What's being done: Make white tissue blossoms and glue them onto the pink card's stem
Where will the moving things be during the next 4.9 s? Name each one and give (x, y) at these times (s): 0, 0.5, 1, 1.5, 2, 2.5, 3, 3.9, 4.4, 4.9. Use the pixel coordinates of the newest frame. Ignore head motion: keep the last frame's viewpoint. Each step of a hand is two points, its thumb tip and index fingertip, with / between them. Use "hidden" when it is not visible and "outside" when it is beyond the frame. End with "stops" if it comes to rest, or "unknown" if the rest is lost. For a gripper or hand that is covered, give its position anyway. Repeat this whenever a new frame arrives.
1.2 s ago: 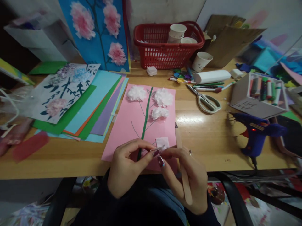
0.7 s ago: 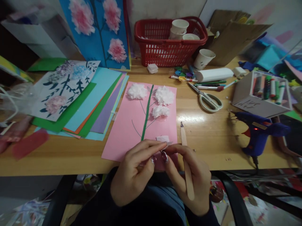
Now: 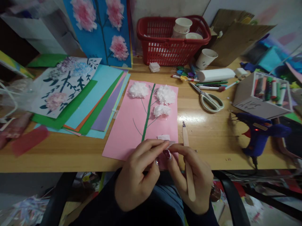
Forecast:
wooden craft stick: (188, 163) (185, 165) (187, 165) (194, 153) (193, 159) (197, 162) (196, 163) (193, 170) (196, 143) (201, 135)
thin white tissue piece: (164, 149) (163, 150) (148, 141) (141, 137) (159, 154) (161, 150) (161, 150) (158, 144) (155, 128) (162, 115)
thin white tissue piece: hidden hidden (158, 148) (155, 140) stops
left hand: (156, 159)/(175, 143) (159, 152)/(168, 146) (142, 136)/(144, 137) (138, 135)/(139, 132) (152, 151)/(165, 151) (158, 152)/(162, 137) (160, 151)/(159, 138) (161, 146)/(161, 142) (155, 129)/(157, 128) (160, 115)/(166, 116)
right hand: (169, 154)/(167, 149) (169, 156)/(164, 153) (171, 156)/(167, 154) (171, 146)/(174, 147) (174, 154)/(179, 158) (173, 156)/(186, 167) (171, 156)/(185, 169) (168, 167)/(172, 166) (215, 160)/(179, 141) (209, 120)/(183, 122)

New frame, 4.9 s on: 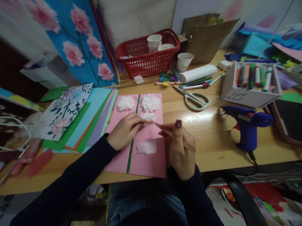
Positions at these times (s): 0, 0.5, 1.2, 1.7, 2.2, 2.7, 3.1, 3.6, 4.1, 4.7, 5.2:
wooden craft stick: (175, 137) (168, 136) (160, 134) (155, 130) (161, 129) (175, 150) (172, 147) (183, 151) (180, 151) (174, 153) (161, 163)
thin white tissue piece: (142, 148) (142, 148) (142, 148) (142, 148) (142, 148) (139, 146) (139, 133) (139, 137) (142, 139) (144, 146) (134, 143)
left hand: (141, 123)/(149, 123) (142, 123)/(146, 116) (141, 121)/(145, 112) (131, 144)/(138, 130) (130, 147)/(138, 130) (132, 143)/(132, 146) (132, 135)/(130, 135) (138, 138)/(138, 134) (143, 141)/(142, 135) (141, 149)/(141, 144) (136, 146)/(134, 141)
right hand: (176, 122)/(160, 127) (166, 121)/(156, 127) (155, 123)/(152, 130) (149, 119)/(149, 130) (153, 113)/(152, 127) (176, 133)/(162, 143) (165, 133)/(158, 144) (179, 133)/(166, 145) (186, 133)/(167, 145) (181, 135)/(164, 147) (171, 149)/(155, 153)

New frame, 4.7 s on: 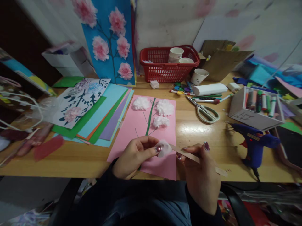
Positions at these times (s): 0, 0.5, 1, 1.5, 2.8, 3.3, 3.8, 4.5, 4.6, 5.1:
wooden craft stick: (196, 159) (186, 165) (182, 165) (196, 167) (199, 146) (185, 127) (182, 126) (182, 130) (182, 130) (178, 129)
thin white tissue piece: (163, 148) (156, 143) (155, 140) (157, 146) (156, 132) (157, 125) (160, 125) (160, 124) (160, 124) (158, 125)
left hand: (164, 150)/(160, 145) (161, 146)/(156, 141) (152, 141)/(155, 136) (158, 143)/(157, 140) (159, 137)/(156, 134) (157, 126)/(158, 124) (160, 128)/(159, 126) (159, 125)/(159, 125) (158, 125)/(159, 125) (156, 127)/(159, 125)
right hand: (204, 143)/(186, 151) (196, 154)/(178, 156) (192, 156)/(174, 156) (211, 158)/(189, 161) (197, 133)/(186, 143) (183, 112)/(176, 128) (179, 112)/(173, 126) (178, 117)/(175, 131) (178, 118)/(175, 131) (175, 116)/(173, 130)

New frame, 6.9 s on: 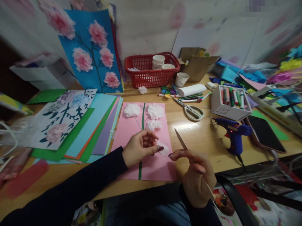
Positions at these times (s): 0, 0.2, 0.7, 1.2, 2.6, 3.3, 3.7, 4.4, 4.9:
wooden craft stick: (194, 164) (182, 162) (192, 159) (192, 156) (187, 162) (186, 163) (184, 163) (184, 164) (187, 165)
layered white tissue square: (163, 149) (163, 146) (155, 135) (157, 136) (166, 150) (166, 151) (163, 150) (163, 151) (160, 148)
left hand: (166, 150)/(156, 140) (164, 149)/(157, 139) (155, 142)/(155, 140) (155, 134)/(155, 134) (159, 153)/(166, 154) (160, 154)/(166, 152) (157, 151)/(162, 152) (157, 151)/(163, 153) (154, 144)/(155, 145)
right hand: (196, 163)/(180, 157) (168, 157)/(174, 162) (176, 152)/(185, 158) (178, 150)/(186, 156) (171, 155)/(179, 163) (172, 157)/(178, 164) (169, 156)/(176, 165) (167, 157)/(175, 165) (170, 157)/(181, 167)

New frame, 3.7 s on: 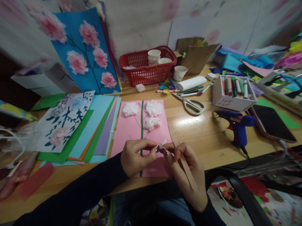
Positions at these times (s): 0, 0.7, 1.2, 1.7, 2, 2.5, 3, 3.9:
wooden craft stick: (183, 159) (182, 160) (185, 160) (189, 162) (191, 163) (184, 158) (191, 156) (187, 155)
layered white tissue square: (161, 147) (161, 148) (159, 145) (162, 152) (163, 151) (164, 147) (168, 148) (159, 156)
thin white tissue piece: hidden hidden hidden hidden hidden hidden (156, 140) (161, 149)
left hand: (155, 148)/(161, 149) (155, 149)/(161, 150) (152, 141)/(154, 142) (162, 145)/(157, 139) (164, 149)/(157, 149) (157, 147)/(153, 150) (155, 142)/(147, 141) (154, 148)/(163, 148)
right hand: (167, 153)/(175, 162) (165, 153)/(174, 161) (168, 154)/(179, 163) (171, 156)/(184, 166) (175, 157)/(187, 166) (168, 152)/(178, 158) (175, 148)/(185, 156) (170, 149)/(181, 156)

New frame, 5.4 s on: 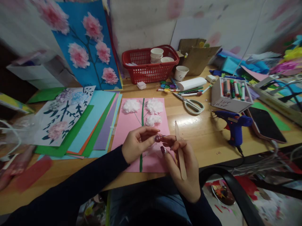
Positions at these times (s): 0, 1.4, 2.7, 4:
wooden craft stick: (180, 151) (182, 160) (183, 156) (182, 149)
thin white tissue piece: (159, 136) (161, 145) (160, 139) (159, 141)
left hand: (160, 137)/(158, 132) (157, 142)/(161, 143) (156, 140)/(158, 139) (159, 145)/(158, 132)

